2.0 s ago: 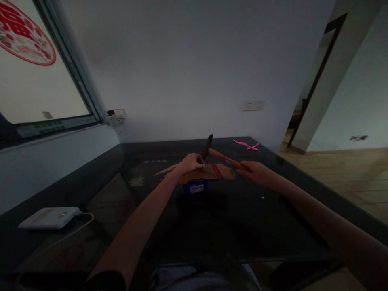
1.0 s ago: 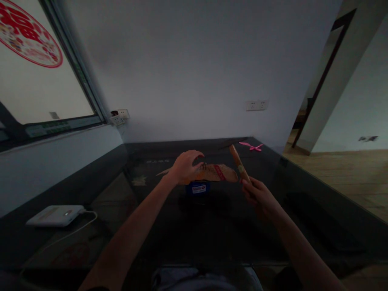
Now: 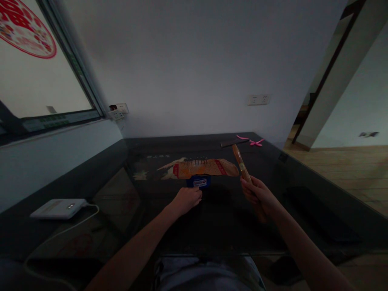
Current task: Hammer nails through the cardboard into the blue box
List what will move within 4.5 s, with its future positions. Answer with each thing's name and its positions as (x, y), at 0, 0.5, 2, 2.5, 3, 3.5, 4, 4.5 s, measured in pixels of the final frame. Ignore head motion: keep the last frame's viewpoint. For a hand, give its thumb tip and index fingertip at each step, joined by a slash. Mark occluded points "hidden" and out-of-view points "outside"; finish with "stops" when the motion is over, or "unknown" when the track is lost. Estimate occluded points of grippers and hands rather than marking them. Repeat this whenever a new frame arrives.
wooden-handled hammer: (242, 167) (241, 168) (241, 168) (241, 168) (241, 168) (243, 167) (241, 168) (238, 153)
small metal nail: hidden hidden (208, 194) (209, 186) (206, 152) (210, 159) stops
left hand: (199, 200)/(199, 199) (201, 199)/(205, 197) (204, 197)/(207, 196) (205, 191)/(208, 188) (207, 152)/(206, 151) (210, 158)/(210, 157) (209, 160)/(209, 158) (208, 161)/(208, 160)
right hand: (242, 181)/(244, 183) (241, 181)/(243, 183) (240, 182)/(242, 184) (240, 182)/(241, 184) (240, 182)/(242, 183) (241, 180)/(243, 183) (240, 181)/(241, 183) (243, 168)/(249, 172)

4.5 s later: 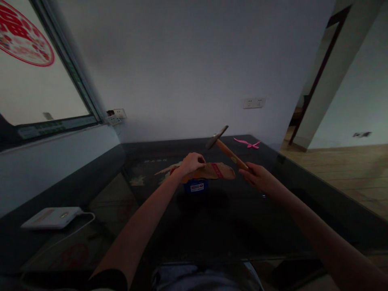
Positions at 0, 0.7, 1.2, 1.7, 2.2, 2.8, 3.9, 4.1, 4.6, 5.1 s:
wooden-handled hammer: (233, 157) (226, 159) (225, 160) (226, 161) (226, 160) (225, 163) (227, 160) (228, 160) (230, 161) (249, 168)
right hand: (238, 171)/(244, 176) (237, 171)/(242, 175) (238, 172)/(243, 176) (238, 173)/(242, 177) (237, 174)/(242, 178) (237, 174)/(241, 178) (238, 173)/(244, 177) (239, 173)/(246, 177) (240, 175)/(246, 179) (251, 183)/(246, 182)

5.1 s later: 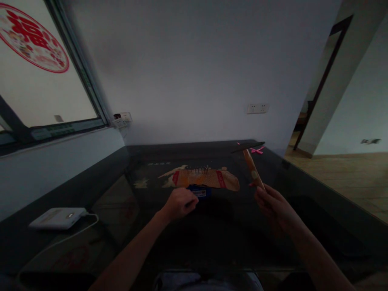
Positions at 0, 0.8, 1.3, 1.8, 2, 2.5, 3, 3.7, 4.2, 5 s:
wooden-handled hammer: (254, 173) (256, 175) (287, 173) (264, 207) (253, 200) (236, 190) (236, 188) (234, 186) (234, 187) (238, 187)
brown cardboard piece with red stripes: (205, 179) (205, 179) (217, 173) (233, 166) (237, 164) stops
small blue box: (200, 192) (199, 192) (208, 187) (225, 178) (230, 175) stops
left hand: (195, 199)/(196, 202) (191, 196)/(189, 183) (202, 188)/(198, 176) (222, 179)/(218, 167) (226, 177)/(222, 167) (212, 177)/(210, 172) (214, 191)/(215, 181) (215, 190)/(215, 181) (216, 189)/(215, 180) (186, 177)/(189, 174)
right hand: (256, 188)/(251, 187) (259, 185)/(251, 182) (290, 188)/(287, 181) (274, 211)/(270, 204) (261, 204)/(257, 198) (242, 191)/(242, 188) (240, 189)/(240, 186) (239, 189)/(238, 185) (239, 188)/(239, 185) (183, 187)/(179, 181)

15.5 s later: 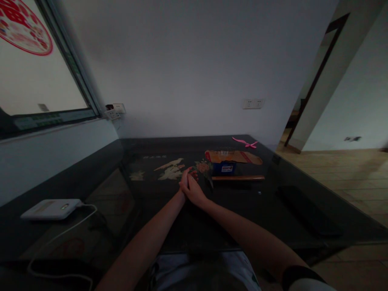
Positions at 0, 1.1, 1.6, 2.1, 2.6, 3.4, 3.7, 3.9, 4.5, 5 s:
brown cardboard piece with red stripes: (233, 157) (233, 157) (231, 154) (206, 159) (201, 172) (204, 164) (206, 164) (208, 171) (206, 174) (206, 174)
small blue box: (226, 168) (226, 168) (224, 166) (200, 172) (195, 186) (198, 177) (201, 177) (201, 185) (205, 188) (205, 188)
right hand: (180, 183)/(181, 176) (238, 171)/(237, 166) (234, 166)/(232, 162) (212, 175)/(209, 169) (208, 190)/(206, 183) (210, 184)/(208, 171) (211, 184)/(210, 172) (212, 192)/(211, 180) (225, 179)/(221, 181) (215, 171)/(209, 165)

